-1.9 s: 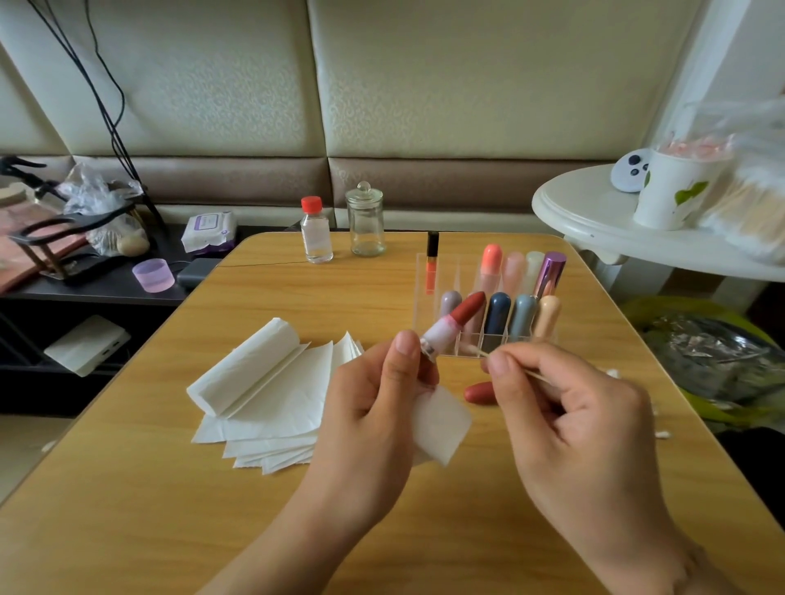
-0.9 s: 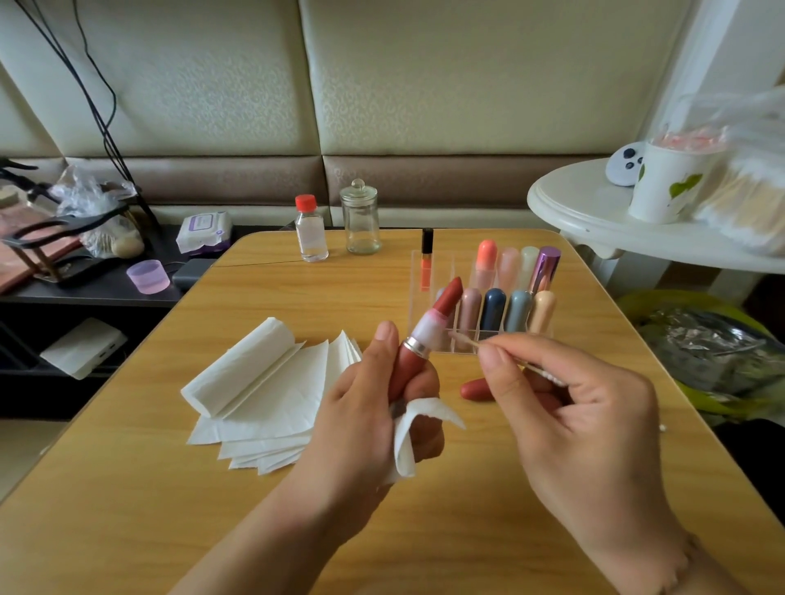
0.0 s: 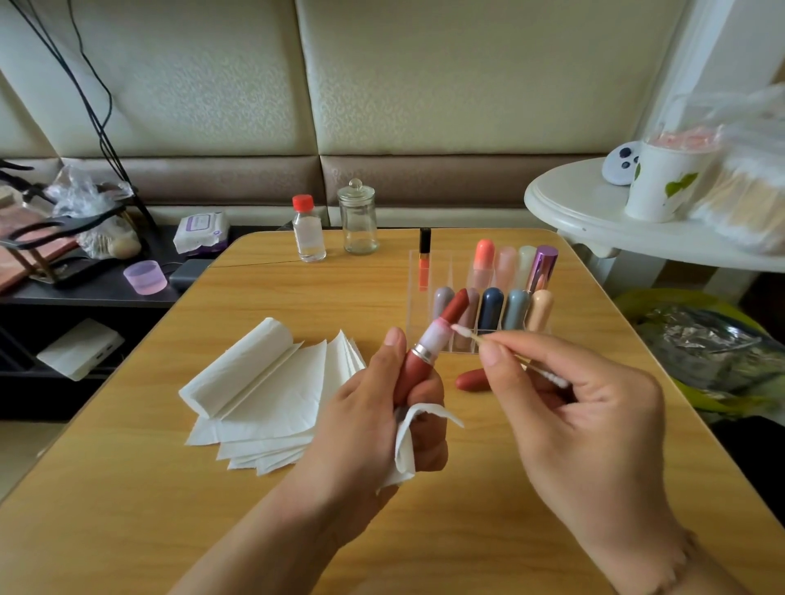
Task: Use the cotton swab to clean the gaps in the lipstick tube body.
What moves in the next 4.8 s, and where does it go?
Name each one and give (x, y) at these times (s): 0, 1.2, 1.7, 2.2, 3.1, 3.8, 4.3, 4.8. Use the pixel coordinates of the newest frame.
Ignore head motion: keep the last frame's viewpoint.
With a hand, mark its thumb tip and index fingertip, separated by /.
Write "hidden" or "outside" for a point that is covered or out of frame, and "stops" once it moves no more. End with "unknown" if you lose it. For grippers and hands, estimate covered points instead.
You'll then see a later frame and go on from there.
red lipstick tube: (427, 348) (438, 338) (433, 343) (437, 340) (419, 342) (418, 330) (427, 342) (428, 348)
lipstick-stained white tissue: (411, 437) (439, 403) (444, 398) (444, 424) (404, 445) (410, 414) (443, 407) (447, 409)
left hand: (408, 331)/(410, 417) (442, 349)/(455, 361) (452, 359)/(431, 357) (415, 335)/(455, 374) (400, 322)/(414, 414) (409, 319)/(448, 374) (454, 367)/(411, 365) (455, 368)/(410, 373)
right hand: (492, 348)/(479, 335) (492, 349)/(484, 341) (485, 357)/(472, 351) (480, 354)/(468, 358) (483, 356)/(472, 348) (503, 353)/(476, 357) (487, 354)/(474, 359) (488, 358)/(478, 369)

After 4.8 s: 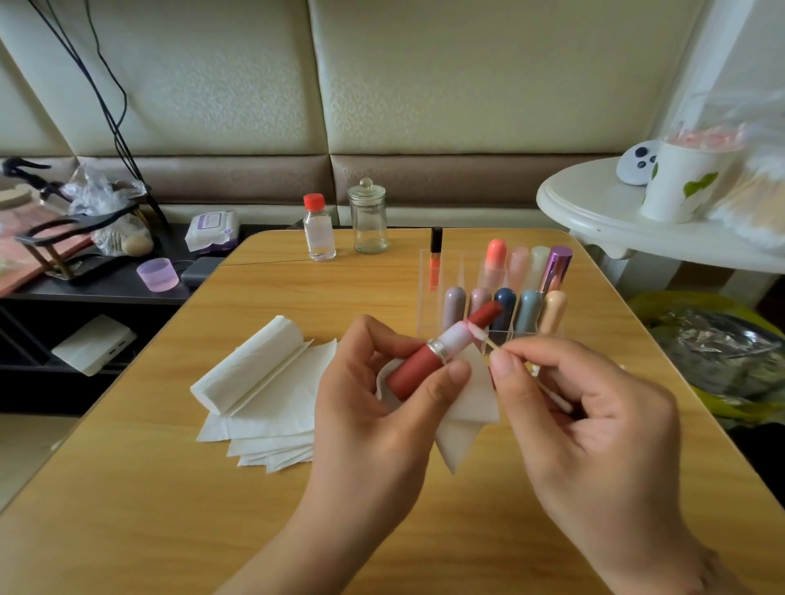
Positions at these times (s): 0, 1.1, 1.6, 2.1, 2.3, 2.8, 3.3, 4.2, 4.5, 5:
red lipstick tube: (443, 348) (451, 352) (466, 349) (481, 354) (481, 362) (476, 365) (476, 364) (463, 356) stops
lipstick-stained white tissue: (461, 411) (431, 470) (458, 459) (471, 461) (480, 466) (497, 470) (504, 463) (460, 456) (463, 451) (440, 453)
wooden cotton swab: (520, 367) (517, 375) (528, 371) (533, 361) (533, 357) (520, 364) (516, 361) (515, 367) (519, 367) (510, 372)
left hand: (470, 369)/(424, 374) (433, 323)/(450, 428) (464, 329)/(489, 409) (507, 357)/(499, 392) (464, 349)/(510, 394) (495, 404)/(488, 377) (472, 370)/(508, 395) (471, 384)/(481, 371) (458, 373)/(503, 373) (447, 385)/(495, 400)
right hand: (504, 360)/(493, 370) (492, 368)/(477, 382) (513, 355)/(497, 372) (521, 352)/(502, 360) (521, 352)/(504, 358) (513, 359)/(491, 349) (512, 360)/(488, 338) (497, 367)/(487, 326) (502, 355)/(493, 320) (502, 366)/(481, 341)

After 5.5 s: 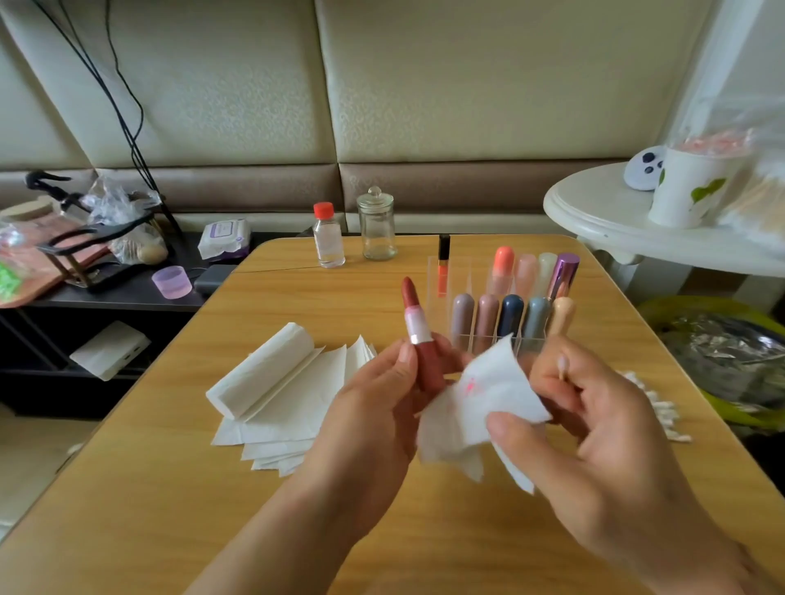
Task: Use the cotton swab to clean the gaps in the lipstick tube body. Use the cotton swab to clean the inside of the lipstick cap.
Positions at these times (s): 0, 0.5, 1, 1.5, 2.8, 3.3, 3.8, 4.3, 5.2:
red lipstick tube: (421, 335) (393, 324) (388, 338) (377, 357) (377, 352) (381, 355) (385, 360) (378, 352) (386, 355)
red lipstick cap: (496, 383) (496, 383) (491, 385) (457, 392) (444, 379) (448, 385) (453, 387) (452, 367) (453, 376)
lipstick-stained white tissue: (478, 407) (440, 512) stops
wooden cotton swab: (563, 366) (544, 366) (527, 365) (513, 365) (500, 397) (498, 399) (498, 403) (520, 368) (499, 388)
left hand: (428, 345)/(464, 360) (398, 328)/(428, 330) (426, 351)/(427, 345) (460, 374)/(415, 380) (448, 385)/(404, 374) (454, 389)/(403, 380) (451, 390)/(405, 384) (437, 374)/(401, 374) (449, 389)/(414, 382)
right hand: (496, 423)/(561, 421) (489, 397)/(505, 415) (496, 390)/(485, 373) (435, 404)/(495, 389) (494, 399)/(487, 406) (492, 394)/(487, 405) (486, 407)/(491, 423) (529, 372)/(507, 380) (514, 389)/(507, 395)

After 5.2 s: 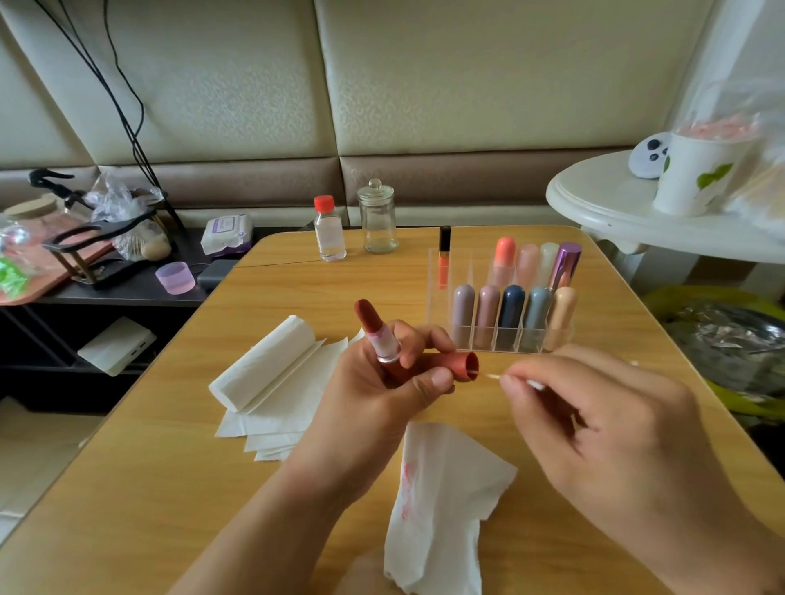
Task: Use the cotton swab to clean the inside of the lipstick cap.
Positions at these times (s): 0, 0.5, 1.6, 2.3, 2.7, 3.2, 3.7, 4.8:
red lipstick tube: (385, 346) (399, 366) (393, 360) (388, 358) (384, 356) (379, 353) (377, 352) (396, 363)
red lipstick cap: (451, 366) (465, 378) (455, 373) (448, 372) (446, 372) (440, 367) (436, 365) (453, 381)
wooden cotton swab: (499, 378) (495, 381) (484, 398) (481, 399) (485, 386) (492, 384) (495, 385) (480, 392)
left hand: (449, 380)/(413, 373) (453, 384)/(415, 388) (439, 376)/(406, 386) (436, 375)/(397, 383) (429, 375)/(394, 382) (422, 371)/(389, 376) (418, 367)/(387, 376) (441, 380)/(403, 390)
right hand: (514, 379)/(507, 385) (494, 385)/(491, 406) (475, 398)/(481, 428) (478, 396)/(481, 425) (491, 391)/(487, 412) (497, 388)/(493, 408) (501, 385)/(490, 398) (481, 390)/(477, 414)

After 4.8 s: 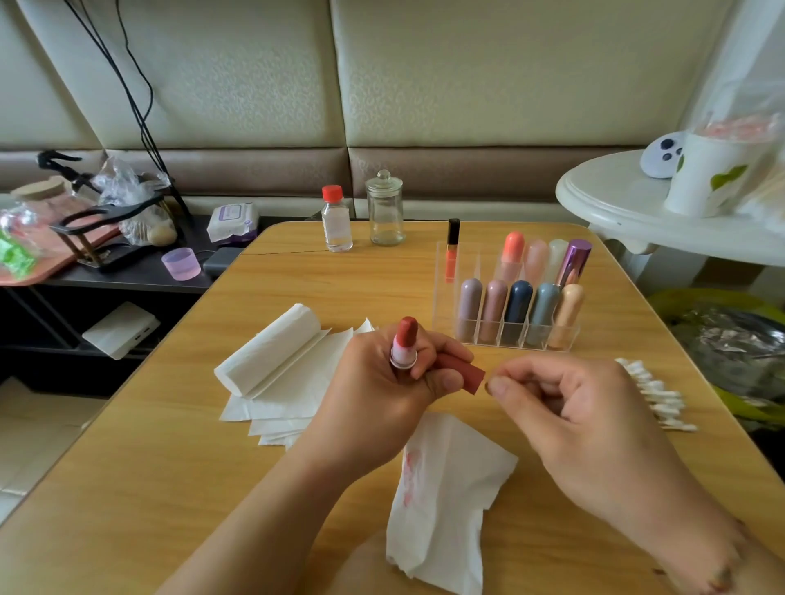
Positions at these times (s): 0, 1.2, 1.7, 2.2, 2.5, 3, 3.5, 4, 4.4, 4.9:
red lipstick tube: (404, 353) (392, 330) (379, 323) (382, 323) (403, 331) (424, 347) (462, 345) (418, 338) (428, 344) (428, 346)
red lipstick cap: (460, 373) (458, 364) (446, 337) (451, 344) (471, 373) (484, 378) (505, 375) (472, 359) (479, 375) (486, 376)
wooden cotton swab: (487, 384) (428, 484) hidden hidden hidden hidden hidden hidden hidden hidden
wooden cotton swab: hidden hidden hidden hidden hidden hidden hidden (542, 373) (534, 381) (525, 383)
left hand: (447, 371)/(410, 380) (446, 366)/(420, 357) (434, 342)/(407, 342) (442, 353)/(406, 348) (462, 380)/(428, 359) (487, 393)/(472, 384) (505, 381)/(503, 375) (467, 360)/(464, 361) (477, 365)/(473, 375) (479, 368)/(455, 373)
right hand: (488, 383)/(483, 406) (469, 389)/(469, 387) unknown

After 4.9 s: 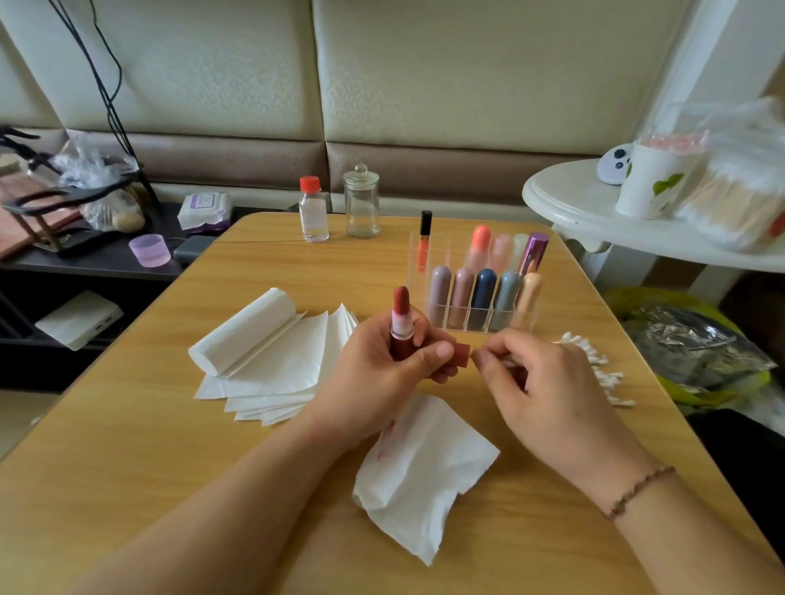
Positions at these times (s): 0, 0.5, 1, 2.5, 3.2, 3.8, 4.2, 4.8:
red lipstick tube: (401, 325) (398, 325) (406, 329) (387, 312) (380, 305) (378, 304) (385, 311) (392, 317)
red lipstick cap: (454, 353) (450, 349) (454, 359) (436, 345) (431, 334) (426, 332) (434, 339) (439, 347)
wooden cotton swab: (488, 359) (482, 363) (473, 365) (472, 366) (490, 341) (478, 353) (484, 345) (481, 353)
left hand: (448, 345)/(426, 351) (442, 341)/(423, 346) (442, 347)/(429, 353) (431, 333)/(416, 339) (424, 323)/(423, 327) (423, 343)/(408, 324) (432, 344)/(431, 331) (440, 348)/(444, 338)
right hand: (474, 356)/(472, 366) (464, 359)/(471, 382) (468, 353)/(471, 379) (474, 364)/(477, 389) (505, 343)/(495, 366) (483, 359)/(480, 360) (489, 349)/(484, 361) (484, 353)/(480, 364)

